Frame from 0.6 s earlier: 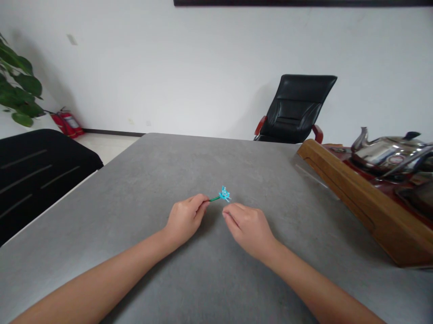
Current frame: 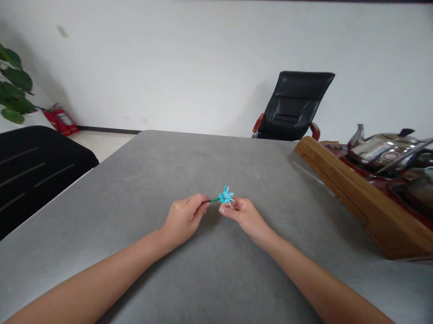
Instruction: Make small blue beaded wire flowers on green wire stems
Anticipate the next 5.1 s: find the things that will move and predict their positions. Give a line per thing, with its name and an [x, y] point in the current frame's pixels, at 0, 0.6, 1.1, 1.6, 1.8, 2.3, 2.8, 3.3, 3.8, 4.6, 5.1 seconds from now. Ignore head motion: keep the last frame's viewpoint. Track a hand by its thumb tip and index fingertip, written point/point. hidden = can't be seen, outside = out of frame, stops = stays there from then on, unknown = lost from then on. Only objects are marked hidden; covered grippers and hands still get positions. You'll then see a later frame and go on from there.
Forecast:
blue beaded wire flower with green stem: [225, 197] [237, 221] [238, 223] [226, 199] [224, 195] [223, 195] [223, 194] [205, 181] [205, 181] [215, 185] [214, 185]
left hand: [206, 205]/[210, 205] [213, 219]/[219, 219] [214, 221]/[218, 222] [205, 207]/[210, 206] [206, 204]/[207, 203] [206, 205]/[211, 201] [214, 204]/[219, 209] [200, 191]/[202, 197] [201, 191]/[202, 200] [209, 195]/[211, 205] [213, 196]/[213, 209]
right hand: [220, 209]/[225, 214] [223, 207]/[225, 211] [227, 207]/[230, 211] [227, 214]/[227, 220] [226, 215]/[224, 222] [224, 213]/[222, 219] [220, 214]/[222, 222] [233, 196]/[234, 201] [260, 189]/[255, 187] [223, 209]/[223, 210] [226, 216]/[227, 223]

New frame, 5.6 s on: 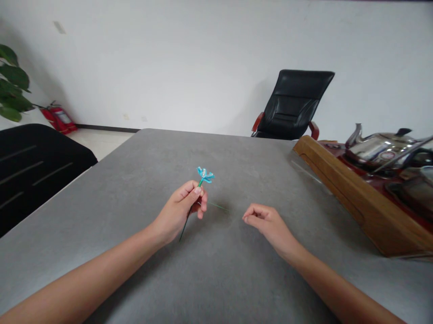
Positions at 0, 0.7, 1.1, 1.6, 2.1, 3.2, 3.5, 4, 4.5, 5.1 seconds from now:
blue beaded wire flower with green stem: [204, 177] [209, 182] [208, 183] [209, 182] [210, 181] [224, 232] [220, 222] [214, 189] [219, 190] [216, 225]
left hand: [205, 188]/[203, 198] [208, 192]/[208, 205] [206, 194]/[207, 205] [203, 191]/[206, 201] [205, 194]/[203, 196] [208, 227]/[208, 235] [203, 219]/[203, 230] [202, 196]/[202, 205] [206, 197]/[207, 202] [203, 213]/[204, 220]
right hand: [245, 218]/[248, 224] [223, 208]/[221, 193] [203, 207]/[207, 199] [212, 199]/[210, 201] [215, 198]/[214, 202] [212, 212]/[213, 215] [212, 209]/[211, 215] [214, 204]/[208, 209] [213, 199]/[215, 204] [209, 210]/[211, 215]

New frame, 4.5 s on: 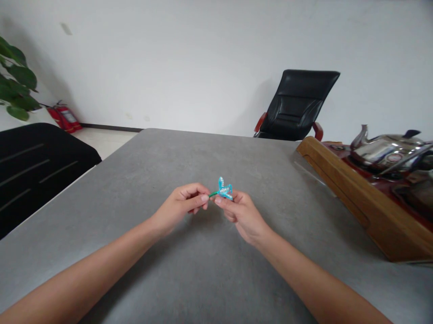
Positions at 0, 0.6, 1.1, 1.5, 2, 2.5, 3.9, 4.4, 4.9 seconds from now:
blue beaded wire flower with green stem: [222, 191] [218, 226] [217, 192] [218, 187] [217, 185] [218, 185] [223, 201] [220, 187] [218, 185]
left hand: [209, 197]/[209, 202] [205, 213]/[206, 220] [203, 202]/[208, 208] [210, 199]/[208, 205] [211, 197]/[208, 202] [211, 197]/[208, 204] [208, 202]/[207, 208] [207, 192]/[206, 196] [204, 191]/[204, 198]
right hand: [215, 199]/[217, 205] [212, 210]/[213, 215] [217, 204]/[213, 208] [217, 198]/[213, 204] [216, 197]/[214, 204] [216, 197]/[214, 204] [215, 209]/[222, 215] [214, 203]/[217, 208] [214, 203]/[213, 206]

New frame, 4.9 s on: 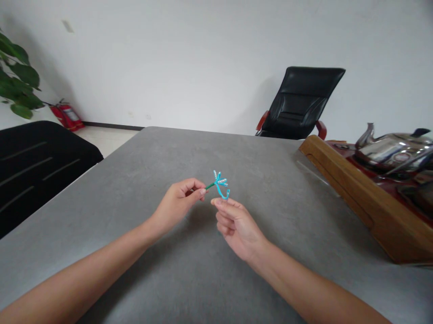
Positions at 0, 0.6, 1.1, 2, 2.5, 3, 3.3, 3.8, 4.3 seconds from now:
blue beaded wire flower with green stem: [219, 184] [227, 214] [234, 219] [226, 207] [226, 196] [215, 181] [222, 193] [234, 229] [229, 208]
left hand: [206, 190]/[205, 197] [210, 209]/[218, 215] [217, 215]/[217, 222] [212, 205]/[213, 211] [211, 200]/[210, 207] [202, 187]/[203, 193] [208, 197]/[210, 203] [217, 222]/[217, 230] [215, 209]/[215, 214]
right hand: [216, 202]/[214, 205] [225, 197]/[222, 204] [220, 202]/[222, 207] [229, 200]/[223, 207] [224, 199]/[225, 206] [217, 211]/[214, 218] [224, 209]/[220, 217] [233, 194]/[231, 200] [217, 208]/[221, 216]

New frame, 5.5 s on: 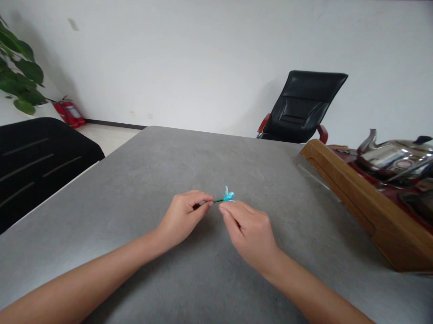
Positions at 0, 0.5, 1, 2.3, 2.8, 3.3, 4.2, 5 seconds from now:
blue beaded wire flower with green stem: [226, 197] [238, 234] [219, 191] [232, 219] [220, 197] [234, 227] [221, 196] [238, 238]
left hand: [211, 203]/[217, 207] [219, 225]/[226, 230] [205, 196]/[208, 200] [211, 218]/[219, 216] [206, 202]/[211, 203] [215, 223]/[222, 221] [206, 201]/[213, 201] [218, 230]/[227, 231]
right hand: [224, 210]/[217, 217] [229, 208]/[231, 214] [216, 210]/[220, 217] [229, 202]/[230, 208] [214, 229]/[210, 236] [235, 204]/[230, 208] [215, 232]/[212, 241] [241, 191]/[238, 197]

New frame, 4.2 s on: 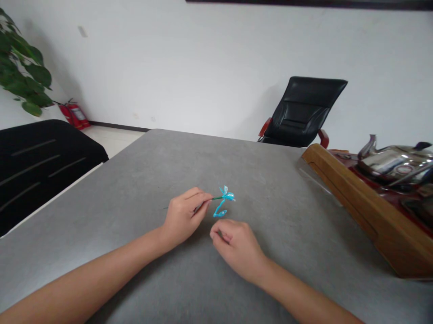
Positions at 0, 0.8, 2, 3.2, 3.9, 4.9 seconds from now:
blue beaded wire flower with green stem: [224, 198] [240, 240] [229, 204] [229, 198] [230, 206] [226, 199]
left hand: [209, 203]/[215, 203] [221, 232]/[229, 233] [214, 211]/[218, 215] [218, 207]/[217, 214] [212, 212]/[220, 213] [209, 203]/[215, 204]
right hand: [217, 234]/[215, 243] [244, 194]/[241, 199] [220, 224]/[220, 214] [216, 215]/[214, 208] [234, 216]/[230, 221] [221, 219]/[225, 227]

